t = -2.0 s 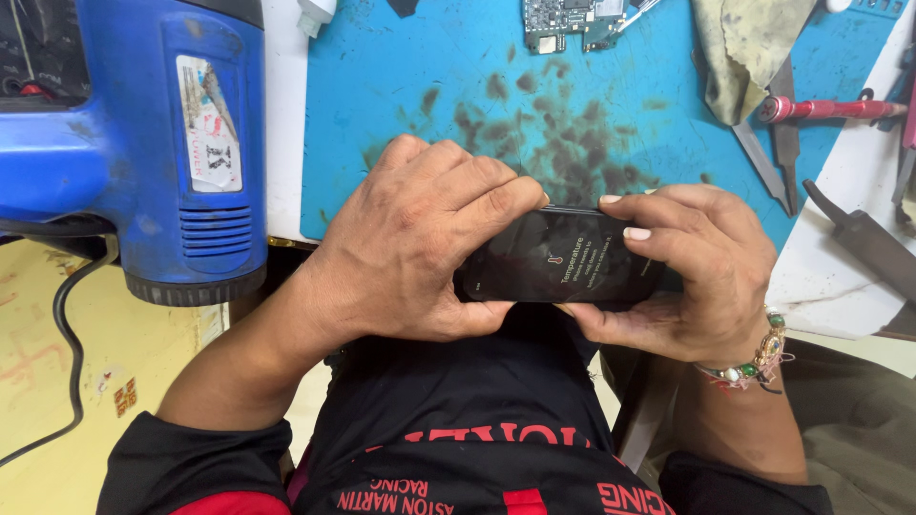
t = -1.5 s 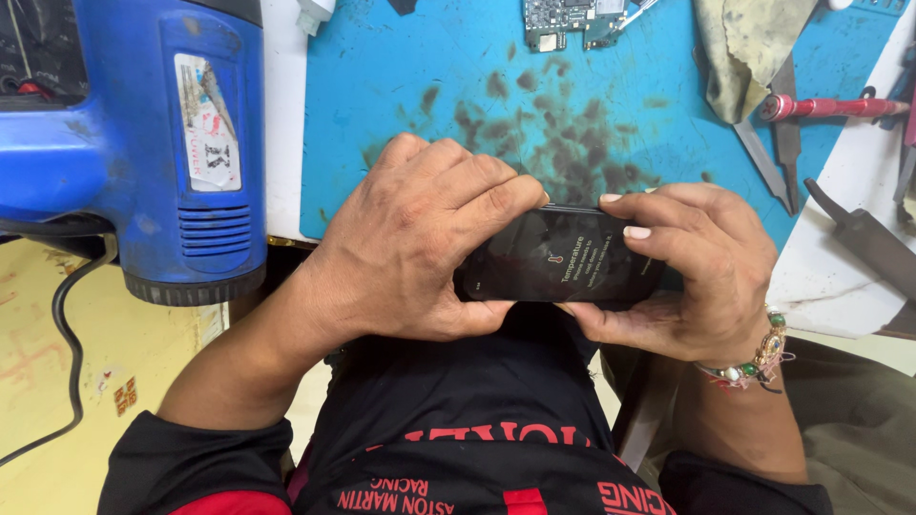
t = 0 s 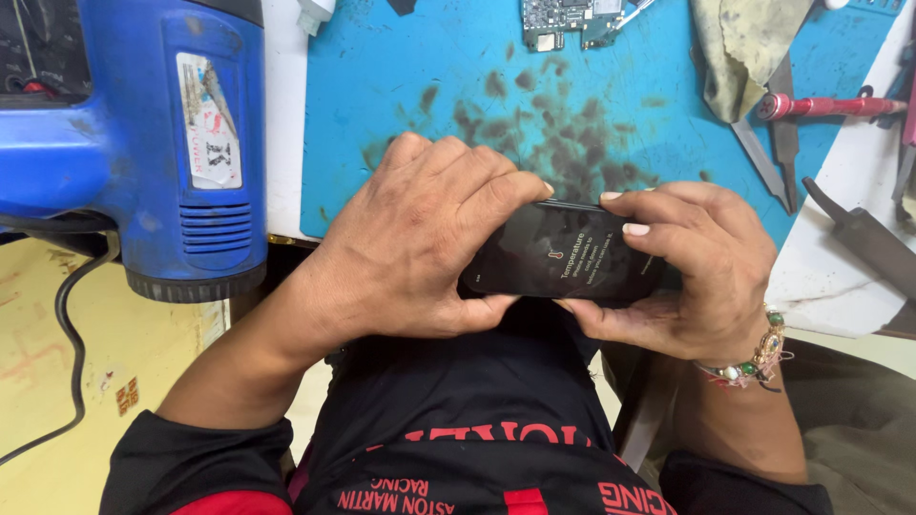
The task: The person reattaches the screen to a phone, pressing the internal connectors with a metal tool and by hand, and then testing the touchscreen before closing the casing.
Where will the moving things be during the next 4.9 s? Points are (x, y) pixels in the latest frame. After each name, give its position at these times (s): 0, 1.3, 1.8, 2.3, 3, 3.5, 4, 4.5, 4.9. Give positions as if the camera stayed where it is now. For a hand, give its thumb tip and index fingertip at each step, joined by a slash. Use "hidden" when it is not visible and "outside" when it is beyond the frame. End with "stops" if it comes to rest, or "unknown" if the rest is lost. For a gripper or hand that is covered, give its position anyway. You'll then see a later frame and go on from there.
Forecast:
black smartphone with loose screen: (561, 252) (561, 255) (561, 256) (561, 256) (562, 255) (564, 256) (571, 249) (577, 243) (578, 244)
left hand: (506, 301)/(541, 188) (518, 297)/(542, 190) (519, 295)/(541, 192) (518, 298)/(542, 192) (519, 297)/(543, 193) (518, 299)/(540, 190) (521, 298)/(539, 185) (528, 299)/(547, 176) (505, 295)/(542, 176)
right hand: (560, 293)/(638, 225) (559, 297)/(639, 227) (559, 297)/(639, 228) (559, 296)/(638, 229) (559, 296)/(640, 229) (562, 298)/(643, 229) (571, 304)/(664, 232) (580, 302)/(688, 240) (586, 291)/(691, 232)

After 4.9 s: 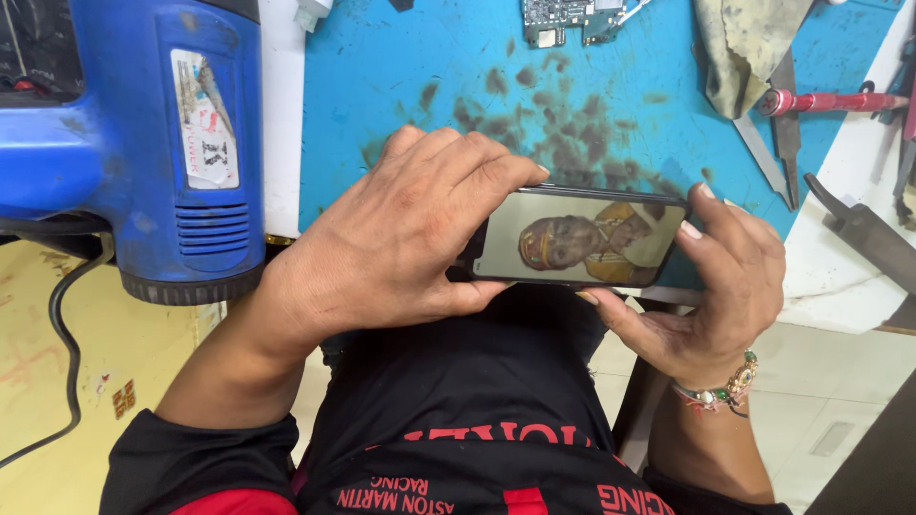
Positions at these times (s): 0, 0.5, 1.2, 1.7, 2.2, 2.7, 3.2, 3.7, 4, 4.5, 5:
left hand: (501, 290)/(535, 168) (505, 293)/(530, 171) (497, 292)/(526, 179) stops

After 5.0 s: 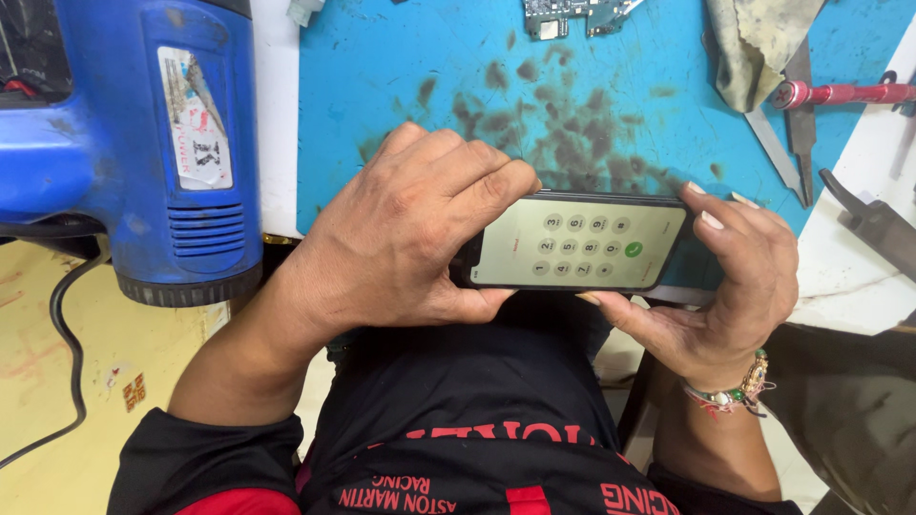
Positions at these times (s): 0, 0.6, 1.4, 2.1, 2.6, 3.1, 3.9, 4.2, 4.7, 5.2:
black smartphone with loose screen: (572, 242) (572, 241) (571, 244) (569, 245) (566, 263) (699, 404) (641, 316) (610, 214) stops

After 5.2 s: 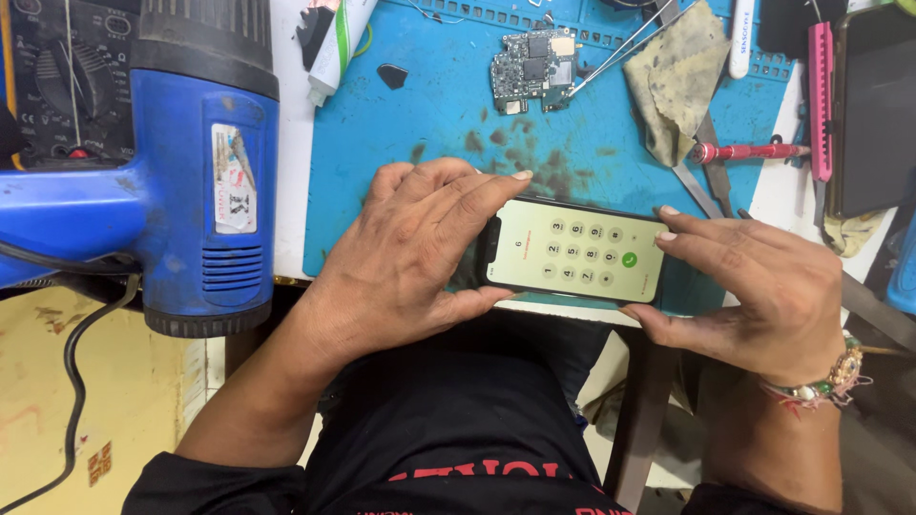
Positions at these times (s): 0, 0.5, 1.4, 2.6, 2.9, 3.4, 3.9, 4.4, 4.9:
black smartphone with loose screen: (572, 252) (576, 257) (568, 248) (564, 253) (565, 250) (577, 249) (585, 248) (582, 247) (594, 236)
left hand: (507, 300)/(516, 172) (522, 261)/(521, 196) (524, 229)/(523, 183) (523, 235)/(522, 188) (523, 232)/(519, 189) (527, 225)/(524, 181) (529, 211)/(523, 174) (524, 190)/(522, 168) (516, 185)/(512, 160)
right hand: (629, 300)/(671, 235) (675, 267)/(678, 214) (549, 270)/(550, 241) (544, 271)/(552, 222) (542, 280)/(548, 232) (546, 277)/(547, 232) (730, 225)/(742, 215) (701, 224)/(723, 204) (723, 252)/(728, 220)

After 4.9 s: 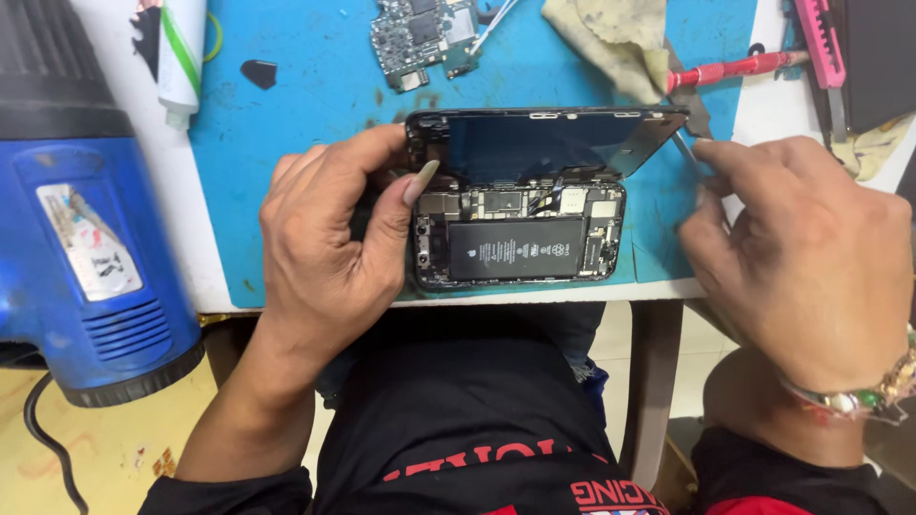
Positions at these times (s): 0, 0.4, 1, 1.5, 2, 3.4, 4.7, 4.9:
black smartphone with loose screen: (521, 217) (521, 215) (500, 205) stops
slim metal tweezers: (691, 160) (839, 206) (597, 247) (587, 242) (585, 242) (580, 256) (585, 262) (590, 259)
right hand: (700, 198)/(702, 157) (786, 254)/(800, 232) (530, 215)/(547, 201) (518, 211)/(530, 200) (513, 212)/(524, 199) (506, 221)/(524, 207) (507, 227)/(525, 214) (514, 225)/(533, 213)

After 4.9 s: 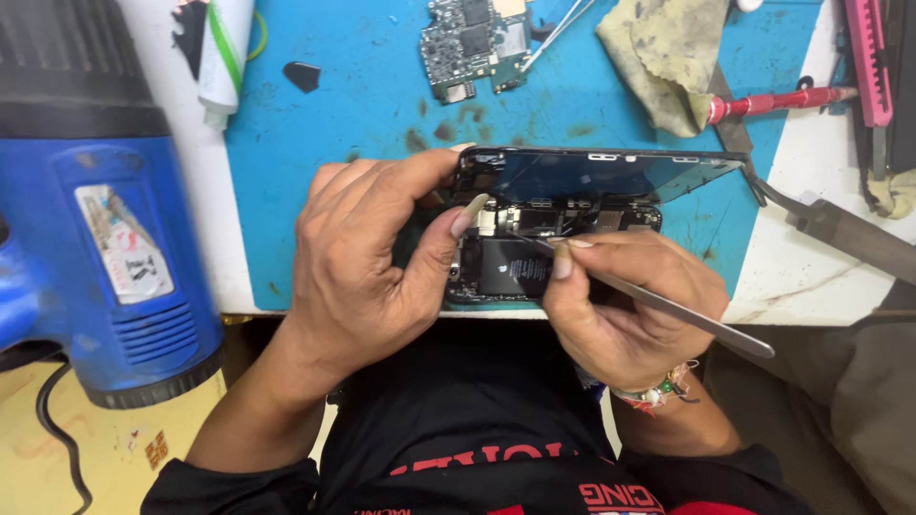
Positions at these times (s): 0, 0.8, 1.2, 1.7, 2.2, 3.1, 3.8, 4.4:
black smartphone with loose screen: (555, 236) (499, 258) (488, 260) (489, 257) (489, 257) (496, 253) stops
slim metal tweezers: (650, 299) (586, 364) (582, 350) (588, 344) (581, 351) (568, 332) stops
left hand: (467, 209)/(454, 159) (431, 222)/(426, 173) (437, 228)/(430, 176) (438, 229)/(429, 176) (437, 226)/(429, 175) (429, 219)/(427, 170) (433, 221)/(427, 171) (435, 222)/(429, 170)
right hand: (562, 253)/(587, 244) (530, 311)/(549, 311) (521, 305)/(543, 305) (525, 303)/(547, 303) (517, 302)/(541, 308) (525, 289)/(541, 287) (528, 283)/(545, 282) (528, 279)/(545, 280)

